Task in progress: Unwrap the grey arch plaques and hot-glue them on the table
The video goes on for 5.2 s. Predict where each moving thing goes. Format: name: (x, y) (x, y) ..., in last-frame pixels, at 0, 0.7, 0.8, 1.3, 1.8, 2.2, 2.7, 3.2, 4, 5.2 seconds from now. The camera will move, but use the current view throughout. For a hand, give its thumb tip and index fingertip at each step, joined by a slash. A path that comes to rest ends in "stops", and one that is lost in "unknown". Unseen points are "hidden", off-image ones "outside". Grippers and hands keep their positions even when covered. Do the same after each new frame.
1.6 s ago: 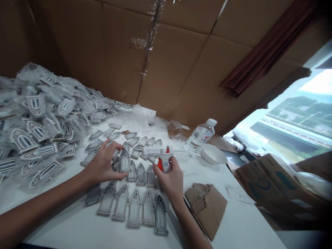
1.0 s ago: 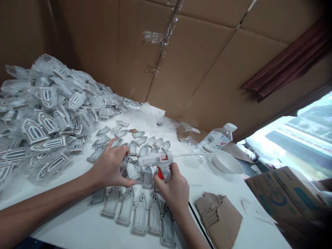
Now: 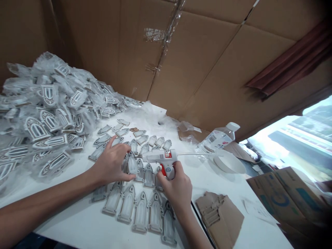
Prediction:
white hot glue gun with red trigger: (165, 160) (164, 161) (164, 161) (164, 161) (166, 160) (169, 158) (197, 153) (200, 154) (199, 153) (175, 155)
grey arch plaque: (132, 165) (129, 153) (130, 153) (130, 154) (129, 152) (131, 155) (167, 162) (164, 154) (161, 153) (153, 153)
left hand: (135, 173)/(131, 152) (129, 160)/(127, 150) (129, 161)/(127, 151) (130, 162)/(129, 151) (129, 159)/(126, 150) (132, 164)/(129, 149) (171, 175)/(167, 155) (161, 164)/(169, 153) (165, 166)/(167, 155) (125, 175)/(124, 169)
right hand: (161, 169)/(169, 169) (160, 170)/(168, 169) (160, 170)/(168, 169) (160, 171)/(167, 170) (162, 169)/(170, 169) (164, 168)/(172, 168) (186, 159)/(193, 164) (190, 159)/(196, 164) (190, 160)/(195, 164) (168, 162)/(175, 166)

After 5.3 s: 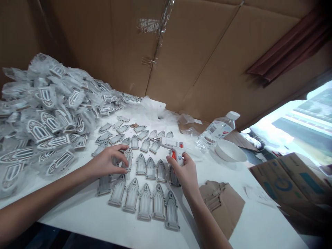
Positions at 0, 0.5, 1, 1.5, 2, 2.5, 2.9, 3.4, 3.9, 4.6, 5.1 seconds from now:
white hot glue gun with red trigger: (174, 147) (174, 148) (174, 148) (174, 148) (176, 148) (176, 148) (176, 147) (176, 148) (172, 148) (161, 150) (158, 156)
grey arch plaque: (127, 159) (127, 161) (126, 157) (126, 158) (126, 159) (126, 157) (126, 157) (126, 158) (127, 159) (128, 163) (128, 166)
left hand: (128, 171)/(126, 166) (128, 171)/(124, 159) (126, 165)/(128, 147) (128, 170)/(132, 149) (135, 167)/(131, 163) (130, 162)/(118, 164) (131, 163)/(119, 163) (126, 169)/(128, 153) (128, 169)/(129, 149) (128, 172)/(124, 147) (128, 175)/(126, 150)
right hand: (169, 155)/(176, 159) (168, 156)/(175, 159) (168, 155)/(176, 159) (168, 156)/(176, 159) (169, 156)/(177, 159) (169, 155)/(177, 158) (169, 155)/(177, 157) (169, 155)/(176, 157) (165, 157)/(174, 160) (156, 160)/(167, 159) (156, 165)/(165, 162)

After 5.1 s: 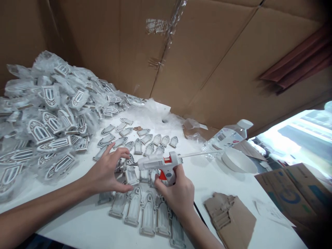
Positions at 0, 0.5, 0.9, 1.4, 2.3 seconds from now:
grey arch plaque: (131, 173) (130, 175) (130, 175) (128, 167) (127, 163)
left hand: (130, 184)/(130, 156) (130, 185)/(129, 157) (129, 184)/(129, 157) (128, 177)/(128, 154) (127, 171)/(127, 155)

